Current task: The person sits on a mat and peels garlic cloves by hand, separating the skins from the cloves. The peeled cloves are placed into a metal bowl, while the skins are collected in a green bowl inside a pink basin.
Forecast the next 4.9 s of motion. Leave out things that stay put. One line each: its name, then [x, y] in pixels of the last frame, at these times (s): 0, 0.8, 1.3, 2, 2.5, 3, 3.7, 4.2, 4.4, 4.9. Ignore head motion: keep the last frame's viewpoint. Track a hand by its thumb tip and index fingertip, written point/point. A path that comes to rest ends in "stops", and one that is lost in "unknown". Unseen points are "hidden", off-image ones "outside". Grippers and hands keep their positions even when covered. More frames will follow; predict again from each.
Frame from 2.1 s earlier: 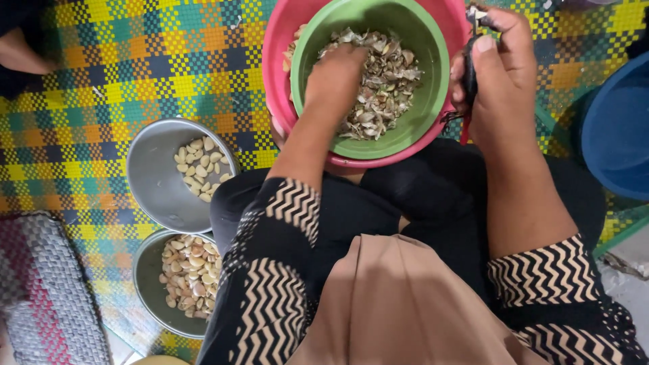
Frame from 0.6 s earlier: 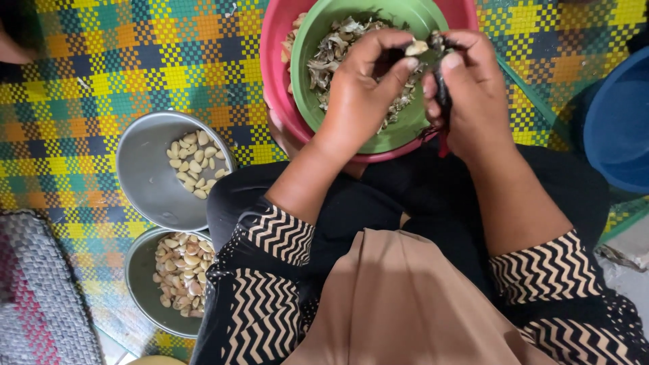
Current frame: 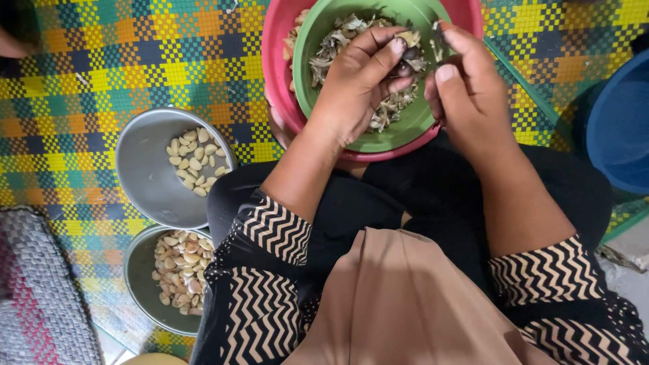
small black-handled cutter: [441, 56] [448, 71] [451, 70] [470, 55] [480, 58] [479, 56] [478, 55] [465, 64] [455, 68] [441, 56]
garlic clove: [408, 39] [413, 59] hidden hidden hidden hidden hidden hidden hidden hidden
garlic clove: hidden hidden hidden hidden hidden hidden hidden hidden [396, 46] [410, 34]
left hand: [400, 47]/[406, 34] [404, 69]/[417, 31] [287, 11]/outside [368, 62]/[387, 38] [358, 75]/[374, 69] [360, 75]/[368, 55] [369, 112]/[390, 96] [350, 98]/[370, 78] [392, 58]/[394, 33] [404, 47]/[399, 4]
right hand: [444, 68]/[441, 29] [455, 52]/[447, 34] [460, 49]/[452, 31] [483, 32]/[472, 18] [496, 34]/[483, 18] [493, 36]/[478, 20] [489, 30]/[479, 20] [474, 41]/[460, 22] [463, 48]/[447, 33] [448, 63]/[438, 34]

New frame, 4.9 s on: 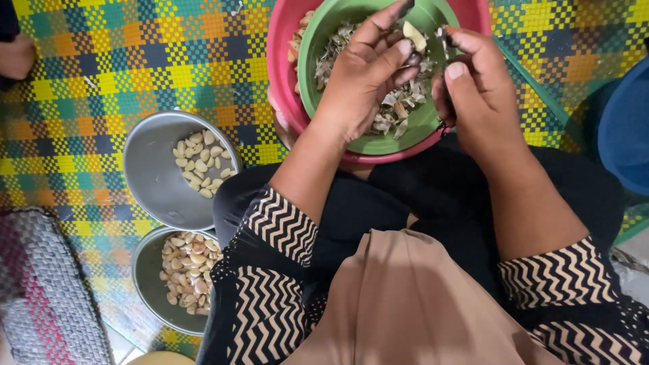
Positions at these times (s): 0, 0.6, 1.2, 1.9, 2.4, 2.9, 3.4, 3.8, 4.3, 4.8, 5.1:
small black-handled cutter: [446, 59] [438, 67] [442, 62] [449, 58] [449, 63] [444, 70] [448, 65] [440, 69] [429, 80] stops
garlic clove: [414, 35] [420, 43] [424, 46] [434, 53] [425, 45] [435, 48] [430, 48] [420, 46] [416, 60] [417, 68] [415, 72]
left hand: [408, 50]/[403, 5] [407, 47]/[414, 24] [413, 53]/[418, 43] [424, 64]/[426, 52] [419, 58]/[417, 29] [423, 65]/[429, 44] [420, 64]/[426, 42] [410, 54]/[412, 29] [409, 54]/[423, 37] [414, 57]/[426, 45] [413, 60]/[426, 48]
right hand: [453, 66]/[443, 37] [442, 79]/[438, 49] [444, 75]/[439, 45] [455, 67]/[448, 49] [450, 79]/[446, 42] [446, 84]/[452, 38] [452, 77]/[449, 39] [446, 81]/[439, 51] [434, 96]/[433, 51] [434, 98]/[429, 56] [434, 95]/[428, 60]

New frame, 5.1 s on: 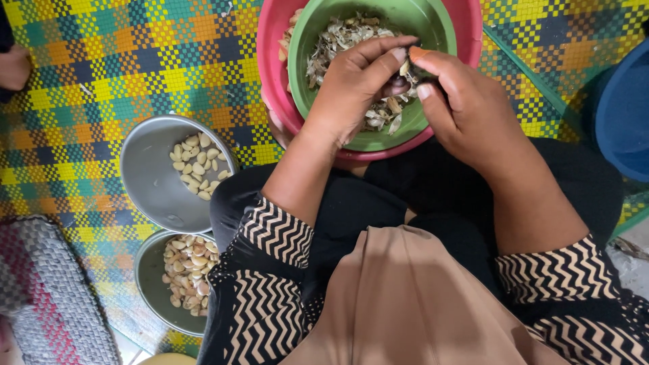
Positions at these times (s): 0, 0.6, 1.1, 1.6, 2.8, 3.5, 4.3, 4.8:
small black-handled cutter: [420, 75] [422, 69] [419, 60] [426, 57] [432, 55] [433, 50] [429, 59] [427, 66]
garlic clove: hidden hidden hidden hidden hidden [398, 38] [399, 39] [411, 44]
left hand: [402, 55]/[416, 43] [397, 57]/[412, 44] [282, 22]/[282, 10] [335, 95]/[357, 38] [328, 54]/[346, 20] [392, 47]/[395, 25] [393, 38]/[399, 14] [404, 54]/[413, 26]
right hand: [425, 90]/[418, 54] [430, 80]/[416, 59] [427, 71]/[414, 54] [433, 68]/[421, 46] [433, 67]/[427, 50] [436, 65]/[430, 30] [433, 77]/[432, 25] [429, 81]/[429, 34]

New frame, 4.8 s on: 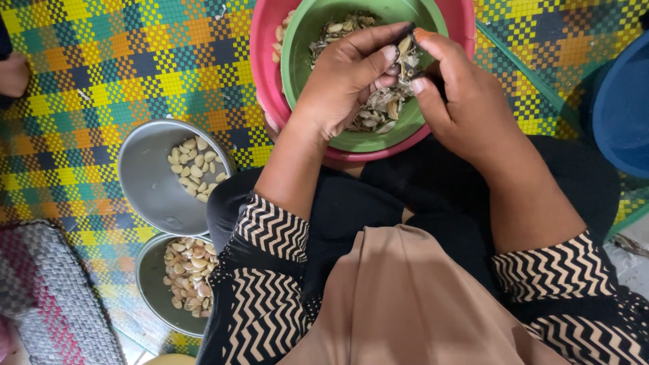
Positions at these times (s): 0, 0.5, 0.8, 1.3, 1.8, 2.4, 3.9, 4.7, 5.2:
small black-handled cutter: [419, 68] [420, 69] [425, 66] [434, 59] [434, 56] [424, 66] [443, 76] [428, 76] [423, 76]
garlic clove: [404, 46] [404, 46] [404, 51] [413, 44] [408, 48] [403, 43] [394, 53] [415, 38] [400, 42]
left hand: [396, 56]/[406, 27] [398, 57]/[408, 29] [397, 60]/[408, 33] [407, 65]/[410, 35] [398, 60]/[407, 40] [395, 40]/[412, 23] [389, 52]/[410, 32] [405, 50]/[400, 36] [390, 47]/[392, 30]
right hand: [422, 83]/[421, 35] [421, 83]/[420, 37] [425, 79]/[418, 41] [435, 70]/[430, 29] [441, 69]/[429, 40] [426, 79]/[422, 41] [447, 54]/[433, 36] [435, 54]/[425, 34] [429, 55]/[419, 45]

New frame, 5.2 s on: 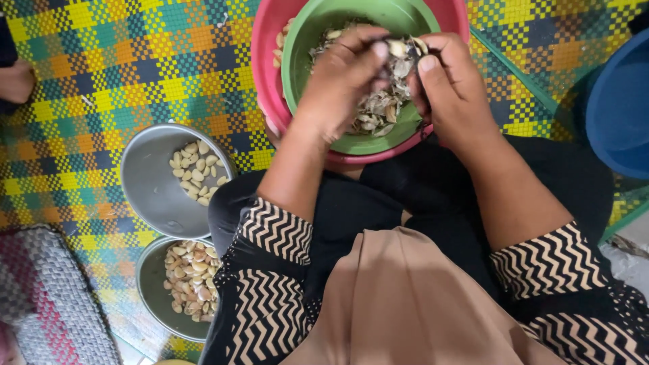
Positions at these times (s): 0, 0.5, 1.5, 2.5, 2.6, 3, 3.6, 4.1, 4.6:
small black-handled cutter: [419, 79] [413, 63] [404, 68] [405, 69] [407, 66] [403, 72] [406, 70] [405, 74] [399, 73]
garlic clove: hidden hidden [356, 76] [382, 56] [382, 54] [385, 54] [389, 63] [382, 62] [380, 67]
left hand: [387, 52]/[389, 36] [272, 26]/[281, 9] [354, 83]/[351, 57] [376, 68]/[376, 50] [373, 67]/[372, 50] [377, 70]/[374, 52] [381, 76]/[379, 61] [378, 73]/[377, 51] [386, 79]/[385, 51]
right hand: [424, 60]/[415, 50] [417, 67]/[408, 62] [404, 76]/[395, 57] [409, 71]/[399, 49] [413, 69]/[406, 41] [404, 81]/[402, 49] [413, 77]/[404, 57] [405, 87]/[401, 48] [402, 87]/[396, 58]

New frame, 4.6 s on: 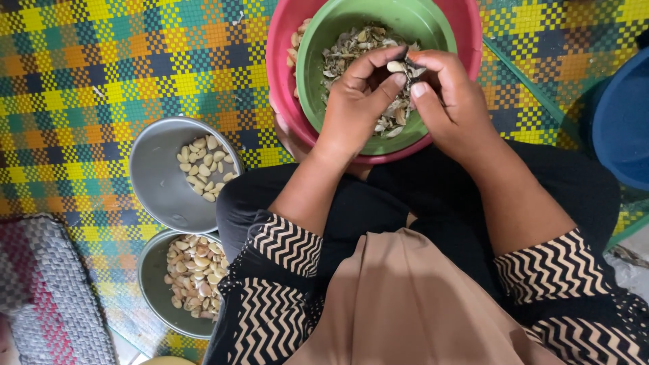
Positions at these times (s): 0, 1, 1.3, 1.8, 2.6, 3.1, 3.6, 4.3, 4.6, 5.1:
small black-handled cutter: [416, 73] [416, 76] [430, 60] [412, 76] [417, 69] [411, 74] [429, 56] [448, 37] [446, 40] [438, 46]
left hand: [402, 78]/[402, 51] [399, 81]/[397, 49] [387, 73]/[391, 41] [387, 73]/[396, 49] [391, 75]/[399, 54] [387, 72]/[392, 46] [270, 36]/[264, 16] [380, 93]/[393, 78] [375, 129]/[381, 116] [383, 76]/[384, 67]
right hand: [418, 87]/[414, 58] [418, 85]/[410, 60] [434, 71]/[424, 44] [415, 92]/[413, 54] [424, 75]/[414, 57] [409, 87]/[404, 57] [435, 67]/[425, 44] [450, 49]/[441, 28] [450, 51]/[440, 28] [441, 58]/[432, 36]

